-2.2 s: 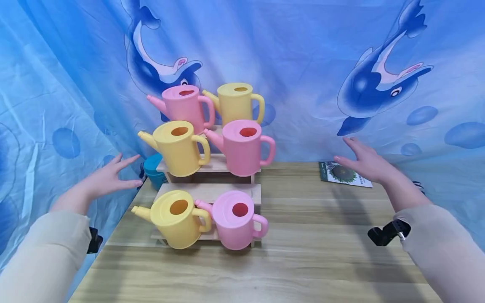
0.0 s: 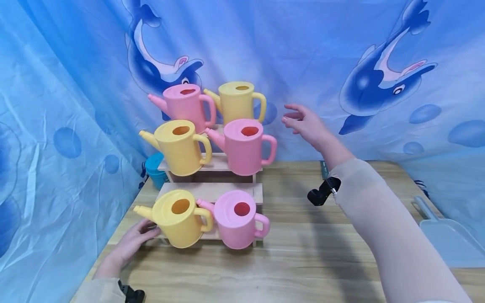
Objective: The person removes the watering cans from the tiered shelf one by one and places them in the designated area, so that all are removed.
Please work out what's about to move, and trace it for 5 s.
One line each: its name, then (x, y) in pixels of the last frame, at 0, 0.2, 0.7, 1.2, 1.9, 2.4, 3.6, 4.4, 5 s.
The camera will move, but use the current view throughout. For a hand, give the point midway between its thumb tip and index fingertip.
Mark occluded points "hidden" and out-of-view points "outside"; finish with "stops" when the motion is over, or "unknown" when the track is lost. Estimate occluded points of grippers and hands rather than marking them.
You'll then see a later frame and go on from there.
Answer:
yellow watering can: (237, 100) (237, 100) (237, 100) (237, 100) (237, 100) (245, 100) (283, 114) (291, 145) (288, 167)
right hand: (279, 110) (275, 106) (266, 102) (260, 98) (256, 99) (264, 97) (305, 104) (312, 142) (305, 167)

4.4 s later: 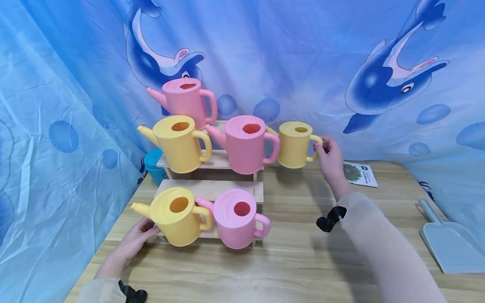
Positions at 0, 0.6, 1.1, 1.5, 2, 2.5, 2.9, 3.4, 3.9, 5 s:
yellow watering can: (294, 144) (291, 165) (286, 168) (285, 168) (283, 169) (282, 169) (282, 168) (285, 163) stops
right hand: (315, 140) (307, 166) (302, 173) (298, 175) (294, 176) (288, 177) (288, 178) (299, 157) (291, 102) (215, 90)

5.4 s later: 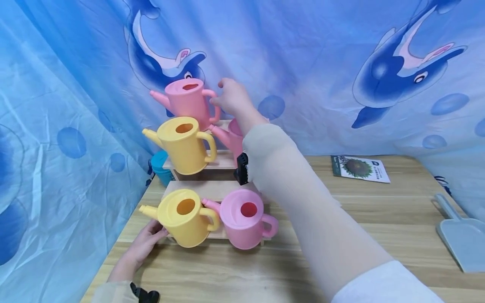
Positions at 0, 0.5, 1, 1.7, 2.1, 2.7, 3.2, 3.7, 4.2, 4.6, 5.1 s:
pink watering can: (187, 100) (187, 100) (187, 101) (190, 101) (205, 102) (227, 98) (235, 98) (253, 97) (284, 101) (310, 111) (328, 135)
right hand: (209, 91) (205, 96) (205, 99) (207, 98) (224, 95) (247, 93) (254, 91) (272, 90) (305, 89) (330, 103) (346, 132)

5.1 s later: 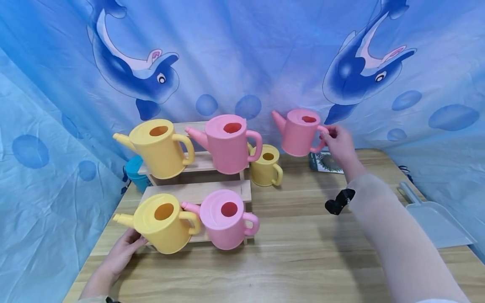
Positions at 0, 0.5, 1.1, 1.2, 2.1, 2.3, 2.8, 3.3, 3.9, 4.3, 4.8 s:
pink watering can: (300, 132) (301, 149) (294, 160) stops
right hand: (319, 129) (318, 150) (311, 162) (310, 162) (312, 165) (313, 164) (315, 147) (276, 133) (248, 132) (245, 131) (253, 132)

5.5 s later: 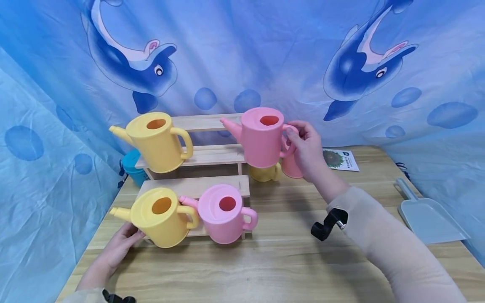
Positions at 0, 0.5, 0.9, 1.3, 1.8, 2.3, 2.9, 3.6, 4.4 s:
pink watering can: (262, 137) (279, 143) (283, 151) (279, 159) (276, 165) (274, 172) (272, 181) (271, 186) (264, 186)
right hand: (283, 125) (301, 136) (303, 147) (299, 159) (294, 166) (288, 178) (287, 187) (286, 192) (288, 187)

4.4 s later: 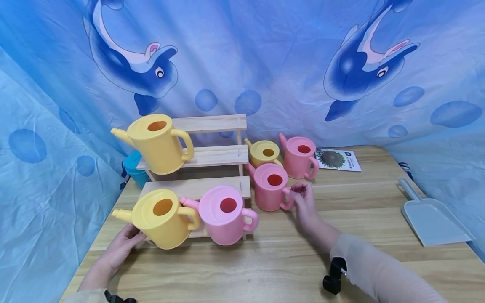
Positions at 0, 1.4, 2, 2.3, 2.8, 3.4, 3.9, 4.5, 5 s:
yellow watering can: (156, 144) (156, 144) (156, 144) (159, 144) (173, 144) (192, 142) (226, 139) (235, 138) (249, 136)
right hand: (289, 188) (183, 131) (173, 134) (175, 138) (190, 136) (212, 133) (246, 127) (255, 128) (268, 123)

